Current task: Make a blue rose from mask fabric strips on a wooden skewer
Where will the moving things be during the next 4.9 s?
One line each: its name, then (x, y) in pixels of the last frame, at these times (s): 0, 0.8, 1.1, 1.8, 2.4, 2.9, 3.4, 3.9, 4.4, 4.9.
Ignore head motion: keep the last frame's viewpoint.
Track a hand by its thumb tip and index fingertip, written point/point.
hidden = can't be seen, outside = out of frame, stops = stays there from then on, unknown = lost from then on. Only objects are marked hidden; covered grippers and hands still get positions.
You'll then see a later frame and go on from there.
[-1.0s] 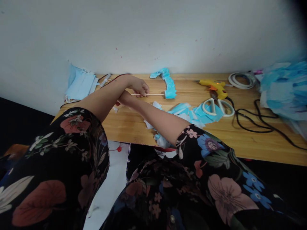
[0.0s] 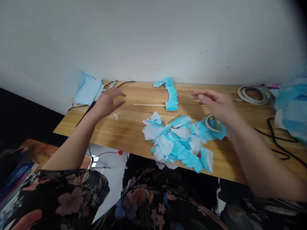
wooden skewer with ruffled blue fabric strip: (171, 105) (171, 105) (171, 105) (171, 105) (172, 108) (172, 110) (172, 111) (170, 111) stops
yellow hot glue gun: (220, 98) (220, 98) (220, 98) (220, 98) (244, 71) (231, 75) (226, 84) (229, 85) (206, 99) (198, 102)
left hand: (125, 101)/(126, 96) (132, 105)/(132, 100) (145, 106)/(146, 104) (146, 104)/(145, 106) stops
right hand: (197, 96)/(191, 94) (204, 98)/(198, 97) (199, 102)/(192, 101) (227, 101)/(229, 105) (237, 88)/(234, 88) (226, 94)/(219, 90) (224, 98)/(209, 96) (216, 103)/(210, 94) (200, 107)/(195, 108) (197, 106)/(191, 115)

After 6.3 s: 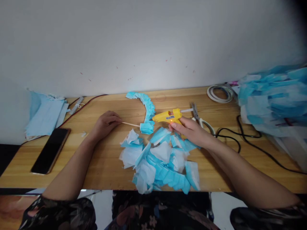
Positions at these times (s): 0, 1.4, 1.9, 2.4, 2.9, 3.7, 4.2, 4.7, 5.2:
right hand: (170, 123)/(171, 130) (171, 120)/(169, 126) (170, 121)/(170, 128) (169, 121)/(170, 128) (172, 118)/(172, 126) (169, 122)/(171, 129) (171, 122)/(175, 129) (171, 124)/(176, 128) (173, 122)/(177, 129)

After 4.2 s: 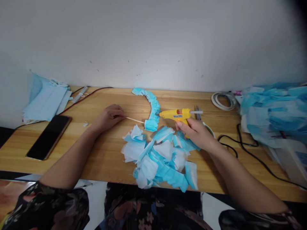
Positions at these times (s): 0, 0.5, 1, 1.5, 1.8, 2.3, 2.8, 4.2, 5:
wooden skewer with ruffled blue fabric strip: (151, 125) (151, 124) (151, 124) (151, 123) (151, 123) (151, 123) (151, 122) (144, 122) (144, 123)
yellow hot glue gun: (178, 115) (177, 117) (180, 115) (182, 114) (180, 116) (186, 113) (187, 112) (182, 114) (173, 118)
left hand: (125, 116)/(126, 118) (125, 116)/(126, 118) (125, 116)/(126, 118) (125, 116)/(125, 118) (125, 116)/(125, 118) (125, 116)/(125, 118) (125, 114)/(125, 117) (119, 113)/(118, 115) (120, 114)/(121, 115)
right hand: (176, 122)/(178, 129) (176, 123)/(180, 129) (179, 122)/(181, 129) (180, 119)/(178, 127) (178, 122)/(177, 130) (186, 118)/(183, 127) (186, 117)/(182, 124) (181, 119)/(175, 126) (172, 123)/(169, 128)

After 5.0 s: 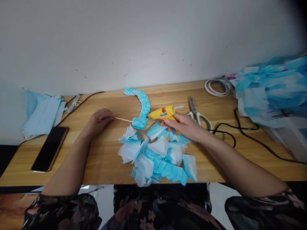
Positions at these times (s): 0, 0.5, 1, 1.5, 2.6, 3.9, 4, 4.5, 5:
yellow hot glue gun: (164, 114) (164, 114) (164, 114) (169, 108) (164, 106) (161, 110) stops
right hand: (163, 119)/(163, 124) (163, 119)/(163, 124) (163, 120)/(163, 125) (168, 113)/(164, 122) (161, 111)/(163, 120) (159, 115)/(162, 123) (159, 115)/(162, 123) (160, 116)/(163, 124) (162, 116)/(165, 123)

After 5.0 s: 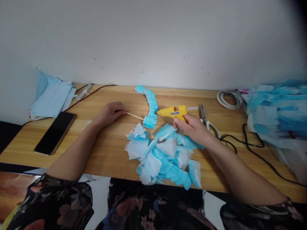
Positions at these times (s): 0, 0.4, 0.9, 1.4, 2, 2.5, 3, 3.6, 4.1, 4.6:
yellow hot glue gun: (175, 112) (175, 113) (178, 108) (175, 109) (175, 110) (176, 110) (176, 112) (181, 108) stops
right hand: (174, 118)/(175, 126) (174, 118)/(176, 127) (177, 113)/(173, 121) (172, 114)/(173, 123) (173, 116)/(174, 124) (175, 116)/(177, 124) (175, 117)/(177, 124) (179, 111)/(179, 122) (182, 109)/(179, 120) (183, 109)/(179, 120)

